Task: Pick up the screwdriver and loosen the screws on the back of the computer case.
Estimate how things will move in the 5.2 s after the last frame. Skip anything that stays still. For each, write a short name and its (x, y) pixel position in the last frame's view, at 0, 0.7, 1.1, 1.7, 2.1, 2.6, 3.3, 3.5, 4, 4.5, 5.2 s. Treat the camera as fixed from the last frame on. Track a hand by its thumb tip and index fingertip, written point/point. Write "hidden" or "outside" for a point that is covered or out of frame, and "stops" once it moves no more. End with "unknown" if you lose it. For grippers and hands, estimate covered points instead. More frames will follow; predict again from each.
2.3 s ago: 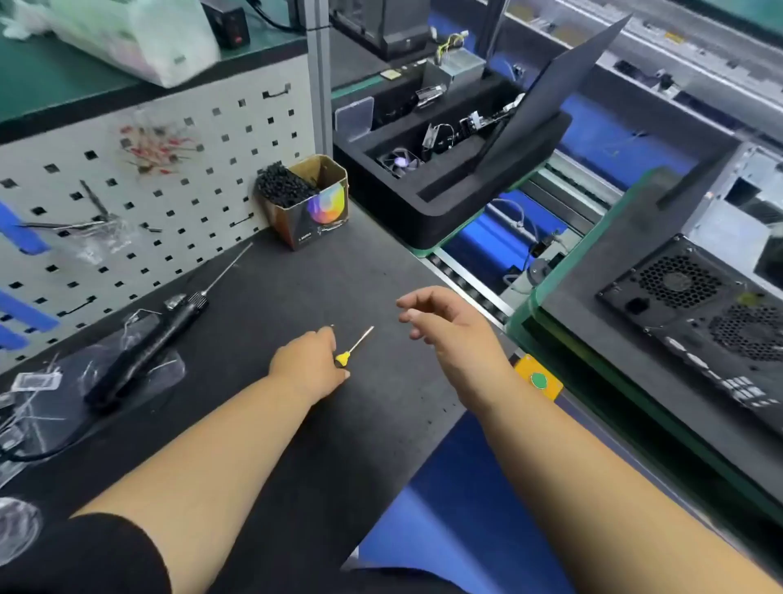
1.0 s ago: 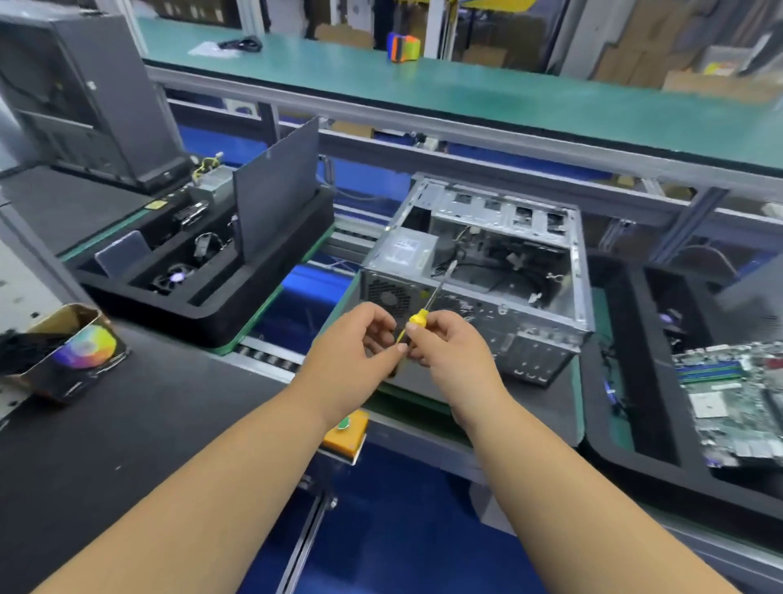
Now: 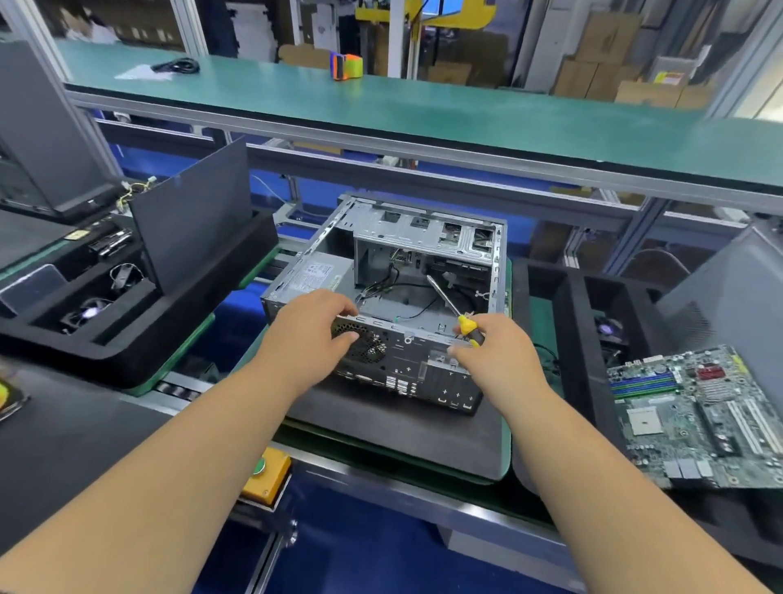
yellow and black screwdriver: (466, 325) (458, 334) (481, 328) (527, 315) (497, 337) (478, 372) (478, 380) (475, 380) (468, 382) stops
open metal computer case: (398, 298) (392, 300) (404, 302) (421, 297) stops
left hand: (354, 332)/(355, 311) (370, 321)/(375, 309) (391, 325)/(393, 312) (438, 325)/(434, 311) (445, 341)/(452, 320) (439, 326)/(459, 316) (437, 325)/(459, 318) (438, 325)/(460, 318) (438, 323)/(456, 313) stops
right hand: (454, 346)/(457, 339) (454, 348)/(457, 346) (480, 345)/(472, 337) (519, 330)/(521, 327) (497, 346)/(496, 342) (479, 374)/(477, 378) (481, 380)/(477, 384) (479, 381)/(475, 387) (473, 381)/(455, 393) (466, 380)/(451, 391) (461, 379)/(449, 392)

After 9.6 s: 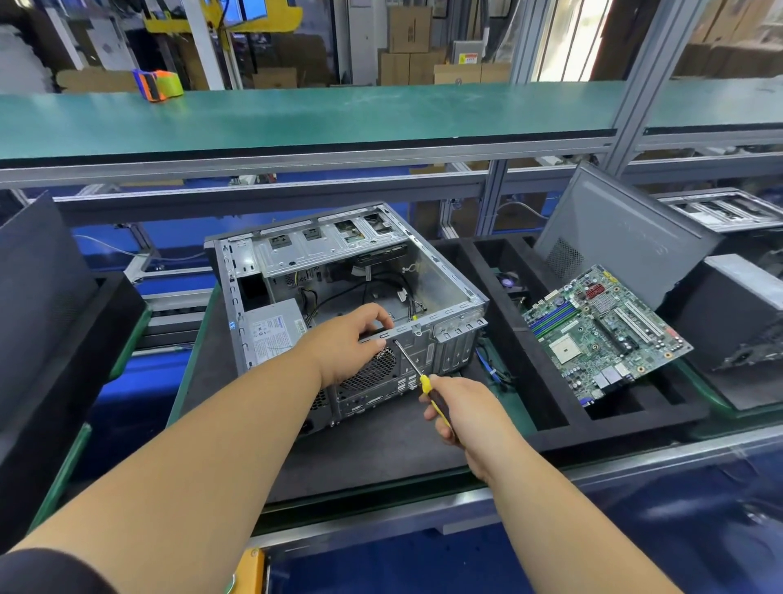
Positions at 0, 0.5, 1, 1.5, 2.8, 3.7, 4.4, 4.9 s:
right hand: (429, 381)/(421, 401) (422, 385)/(435, 396) (422, 382)/(434, 399) (428, 383)/(419, 402) (420, 383)/(435, 395) (427, 381)/(414, 400) (411, 380)/(417, 403) (417, 384)/(424, 402)

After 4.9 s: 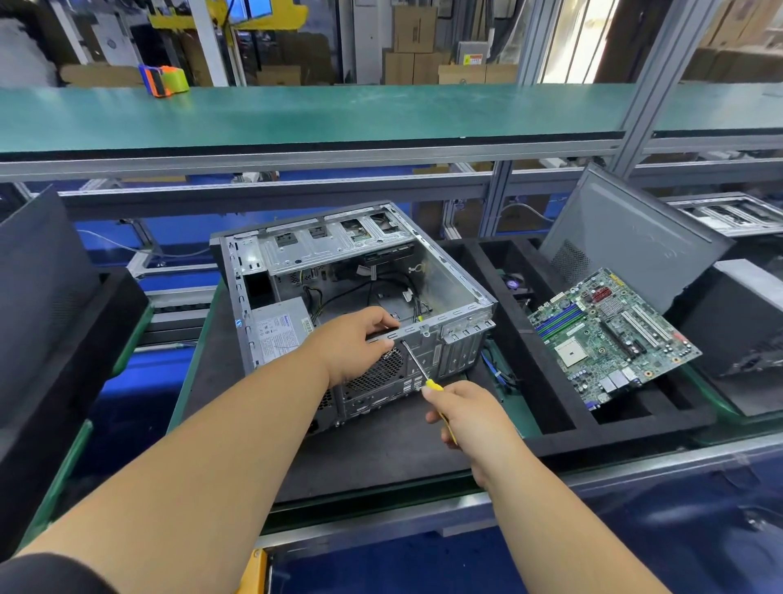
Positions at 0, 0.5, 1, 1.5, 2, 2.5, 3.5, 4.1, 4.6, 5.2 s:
right hand: (426, 386)/(432, 404) (430, 389)/(444, 389) (428, 393)/(441, 388) (441, 384)/(437, 386) (436, 389)/(441, 388) (433, 393)/(433, 407) (432, 386)/(418, 398) (438, 380)/(431, 395) (439, 382)/(446, 397) (439, 382)/(417, 397)

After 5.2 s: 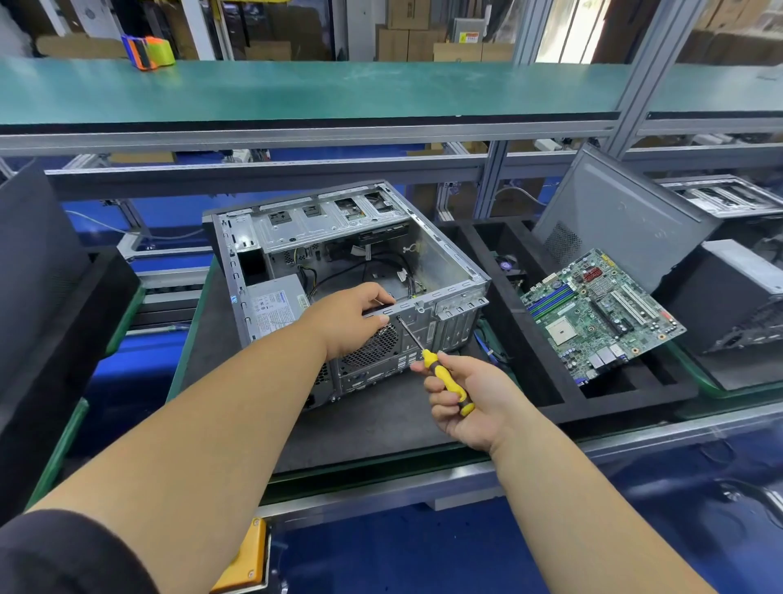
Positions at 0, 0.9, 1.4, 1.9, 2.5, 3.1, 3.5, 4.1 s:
right hand: (434, 356)/(412, 370) (427, 358)/(408, 370) (428, 354)/(423, 377) (425, 359)/(410, 373) (427, 358)/(442, 362) (421, 358)/(404, 370) (430, 360)/(439, 364) (428, 355)/(412, 381)

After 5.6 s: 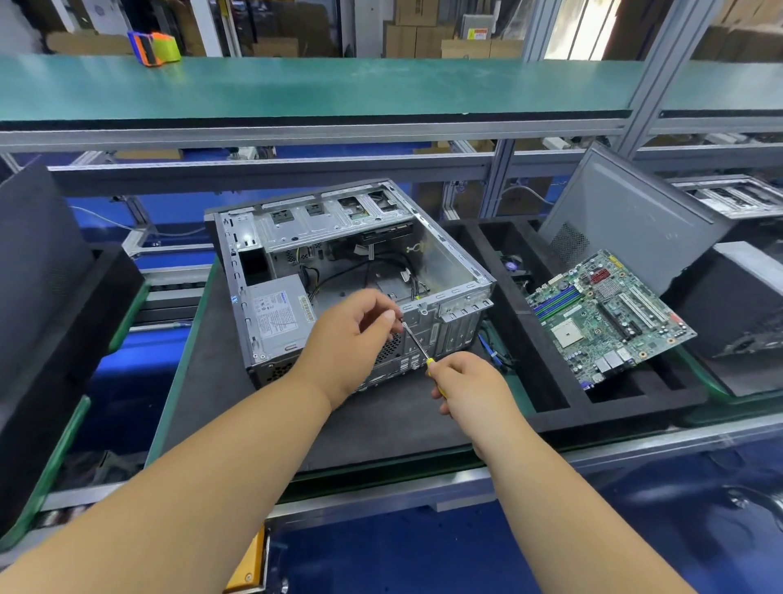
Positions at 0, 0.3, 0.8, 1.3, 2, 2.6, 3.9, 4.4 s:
yellow and black screwdriver: (431, 364) (432, 364) (434, 364) (439, 368) (543, 362) (564, 349) (422, 349) (416, 390)
left hand: (386, 315)/(401, 319) (398, 338)/(411, 342) (403, 319)/(410, 323) (403, 325)/(411, 325) (510, 367)/(516, 370) (493, 354)/(502, 359) (329, 316)/(346, 311) (317, 361)/(339, 337)
right hand: (432, 361)/(431, 376) (425, 363)/(431, 372) (425, 365)/(436, 369) (432, 370)/(442, 374) (512, 366)/(515, 367) (544, 358)/(545, 357) (421, 355)/(415, 356) (418, 389)/(411, 406)

